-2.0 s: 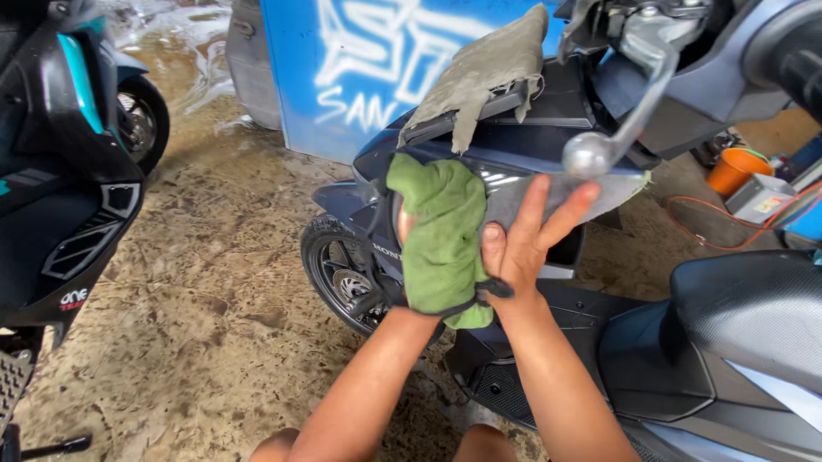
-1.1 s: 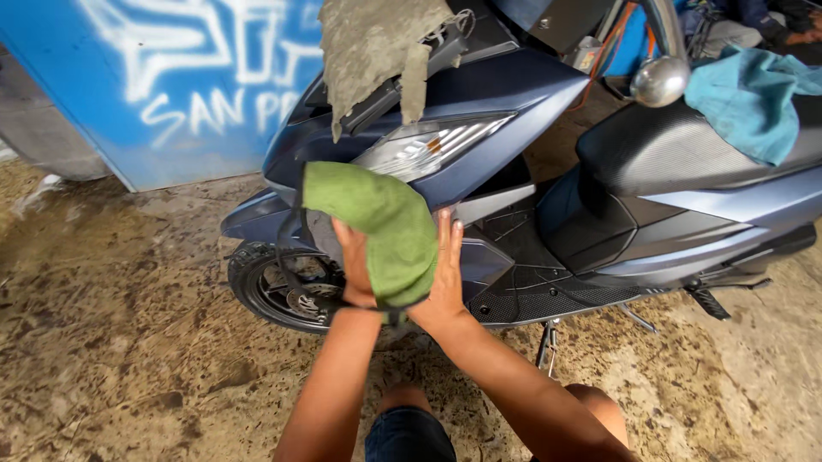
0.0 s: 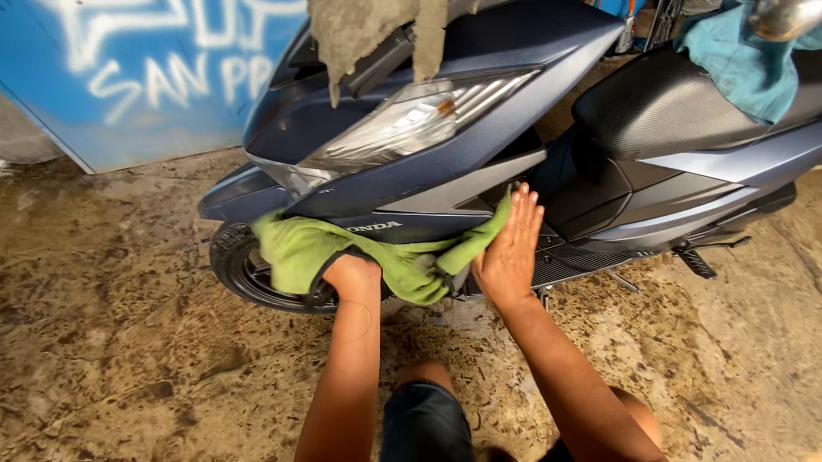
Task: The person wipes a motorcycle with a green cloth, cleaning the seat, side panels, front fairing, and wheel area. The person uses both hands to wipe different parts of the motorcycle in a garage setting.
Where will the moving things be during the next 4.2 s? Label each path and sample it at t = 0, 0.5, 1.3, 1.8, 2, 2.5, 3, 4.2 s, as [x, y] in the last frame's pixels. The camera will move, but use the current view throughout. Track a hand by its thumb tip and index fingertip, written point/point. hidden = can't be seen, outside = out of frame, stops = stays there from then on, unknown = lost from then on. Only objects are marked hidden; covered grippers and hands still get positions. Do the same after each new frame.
green and grey microfiber cloth: [385, 257] [428, 272] [444, 266] [440, 273] [412, 273] [379, 283] [384, 274] [462, 283]
left hand: [357, 235]/[351, 224] [436, 264]/[434, 255] [399, 244]/[411, 237] [361, 265]/[376, 255] [306, 264]/[324, 249] [277, 240]/[293, 222] [286, 247]/[292, 233] [433, 260]/[447, 256]
right hand: [489, 241]/[513, 194] [488, 234]/[514, 192] [481, 229]/[486, 206] [489, 239]/[504, 211] [453, 252]/[470, 220] [413, 272]/[418, 251] [429, 258]/[432, 236] [517, 221]/[517, 212]

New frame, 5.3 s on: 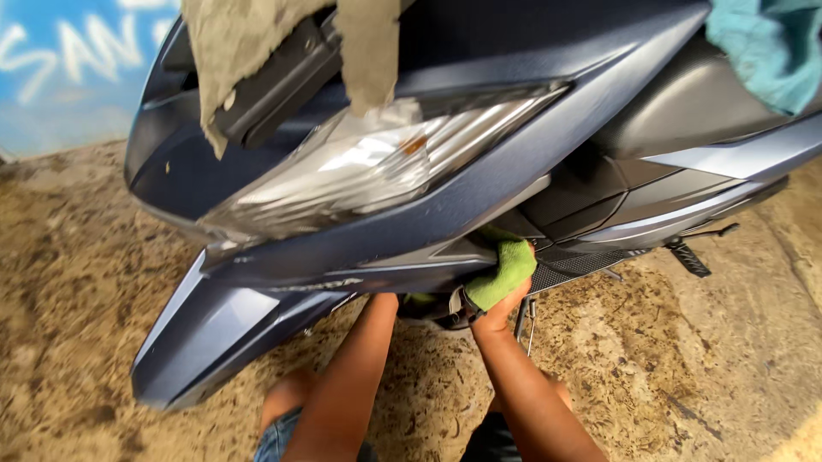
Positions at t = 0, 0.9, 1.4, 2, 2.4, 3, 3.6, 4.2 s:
green and grey microfiber cloth: [482, 285] [476, 309] [435, 323] [409, 322] [379, 334] [300, 316] [262, 295] [273, 303]
scooter front wheel with blue fender: [212, 336] [212, 336] [212, 336] [212, 336] [212, 336] [189, 358] [268, 370] [295, 298]
left hand: [390, 226]/[401, 220] [400, 226]/[408, 220] [398, 260]/[404, 253] [408, 294]/[411, 285] [357, 309]/[360, 287] [283, 295]/[241, 269] [262, 301]/[243, 252] [235, 251]/[226, 239]
right hand: [491, 255]/[501, 236] [456, 294]/[466, 275] [430, 300]/[437, 278] [426, 298]/[435, 270] [439, 281]/[451, 251] [338, 330]/[345, 281] [279, 320]/[278, 284] [336, 309]/[342, 295]

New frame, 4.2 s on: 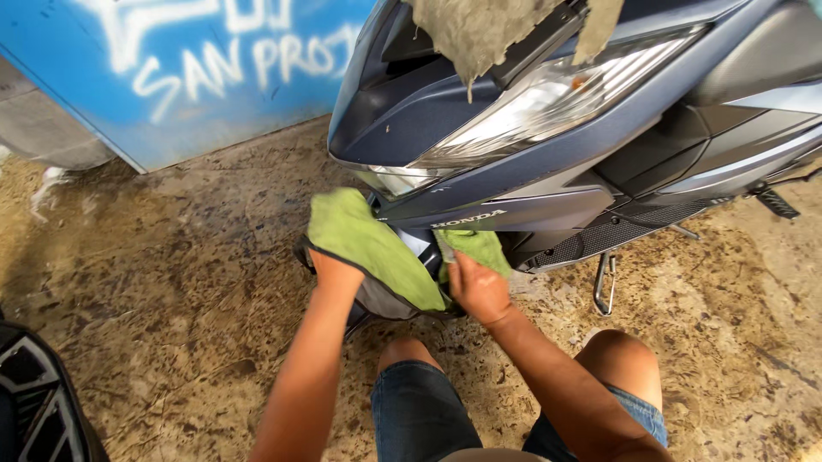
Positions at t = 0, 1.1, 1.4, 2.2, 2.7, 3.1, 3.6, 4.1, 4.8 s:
green and grey microfiber cloth: [392, 257] [385, 295] [383, 286] [362, 315] [389, 281] [384, 313] [358, 251] [387, 248] [366, 229]
scooter front wheel with blue fender: [411, 250] [395, 266] [388, 243] [387, 259] [401, 254] [399, 262] [366, 219] [353, 196] [352, 188]
left hand: [363, 214]/[354, 206] [372, 299]/[367, 277] [359, 289]/[359, 268] [355, 307]/[348, 288] [362, 259]/[359, 247] [387, 319]/[380, 303] [330, 229]/[317, 215] [363, 223]/[324, 203] [351, 219]/[321, 195]
right hand: [441, 261]/[444, 250] [433, 266]/[449, 249] [401, 294]/[405, 271] [383, 309]/[373, 298] [465, 254]/[485, 241] [467, 262]/[504, 246] [470, 219]/[492, 203] [493, 238]/[481, 233] [488, 221]/[479, 225]

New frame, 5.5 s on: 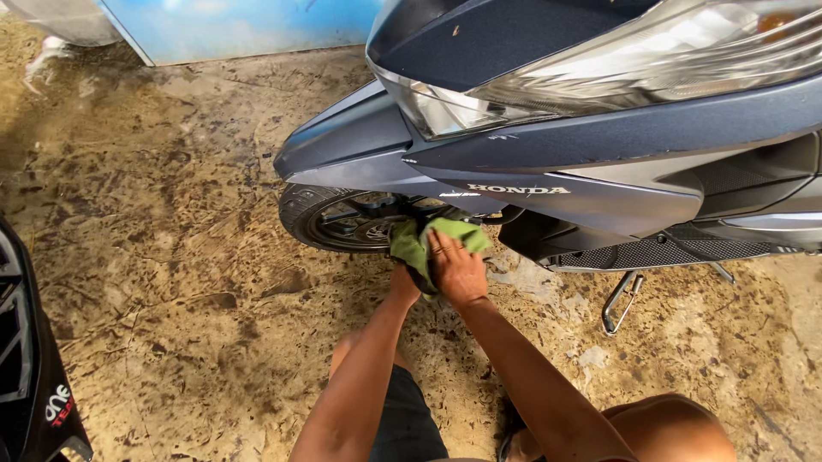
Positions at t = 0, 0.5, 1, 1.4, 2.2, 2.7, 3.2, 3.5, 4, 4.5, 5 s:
green and grey microfiber cloth: [430, 244] [434, 237] [423, 243] [402, 245] [385, 258] [379, 260] [363, 240] [375, 222] [401, 234] [448, 239] [443, 241]
left hand: [451, 239]/[451, 225] [428, 233]/[430, 226] [436, 229]/[431, 235] [341, 235]/[374, 216] [345, 252]/[374, 234] [322, 256]/[353, 232] [294, 228]/[319, 205] [310, 217]/[328, 202] [377, 234]/[395, 216] [445, 238]/[450, 220] [447, 232]/[451, 215]
right hand: [437, 261]/[433, 230] [439, 242]/[437, 224] [447, 256]/[430, 264] [483, 241]/[465, 233] [421, 263]/[422, 255] [459, 229]/[436, 223] [451, 236]/[449, 232] [406, 269]/[430, 216] [443, 248]/[433, 231] [497, 253]/[492, 244] [487, 226]/[474, 231]

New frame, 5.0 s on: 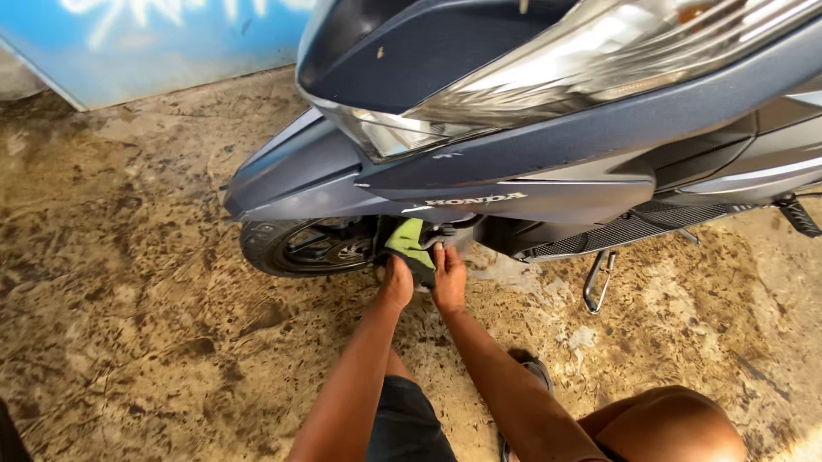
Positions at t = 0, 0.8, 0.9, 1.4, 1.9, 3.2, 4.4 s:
green and grey microfiber cloth: [408, 246] [313, 224] [314, 232] [315, 318] [311, 330] [338, 320] [263, 380]
scooter front wheel with blue fender: [306, 199] [305, 175] [308, 182] [344, 258] [351, 262] [345, 243] [345, 243]
left hand: [412, 238]/[414, 220] [276, 208]/[283, 209] [272, 221]/[282, 217] [320, 306]/[319, 290] [325, 323]/[320, 306] [311, 335]/[328, 316] [262, 411]/[264, 377]
right hand: [449, 226]/[438, 232] [338, 234]/[347, 215] [347, 235]/[352, 215] [382, 257]/[373, 236] [335, 283]/[332, 267] [342, 294]/[338, 298] [309, 312]/[308, 305]

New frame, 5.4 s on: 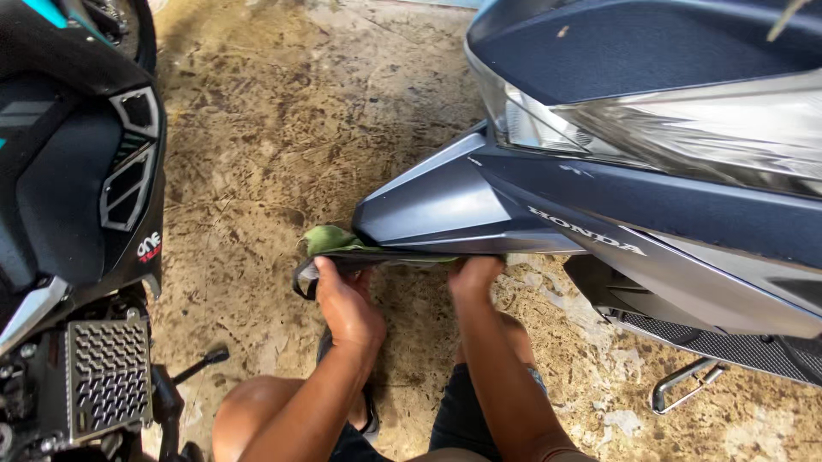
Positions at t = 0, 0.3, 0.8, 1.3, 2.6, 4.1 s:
green and grey microfiber cloth: [353, 252] [388, 267] [386, 267] [337, 272] [410, 233] [389, 217]
scooter front wheel with blue fender: [437, 205] [437, 205] [437, 205] [437, 205] [440, 177] [454, 170]
left hand: [320, 263]/[343, 250] [366, 278]/[385, 265] [343, 287]/[368, 274] [249, 311]/[276, 273] [362, 214]/[386, 217] [365, 192]/[374, 197]
right hand: [497, 241]/[483, 234] [517, 212]/[498, 195] [441, 243]/[425, 232] [455, 243]/[441, 233] [467, 182]/[445, 173] [384, 233]/[389, 216]

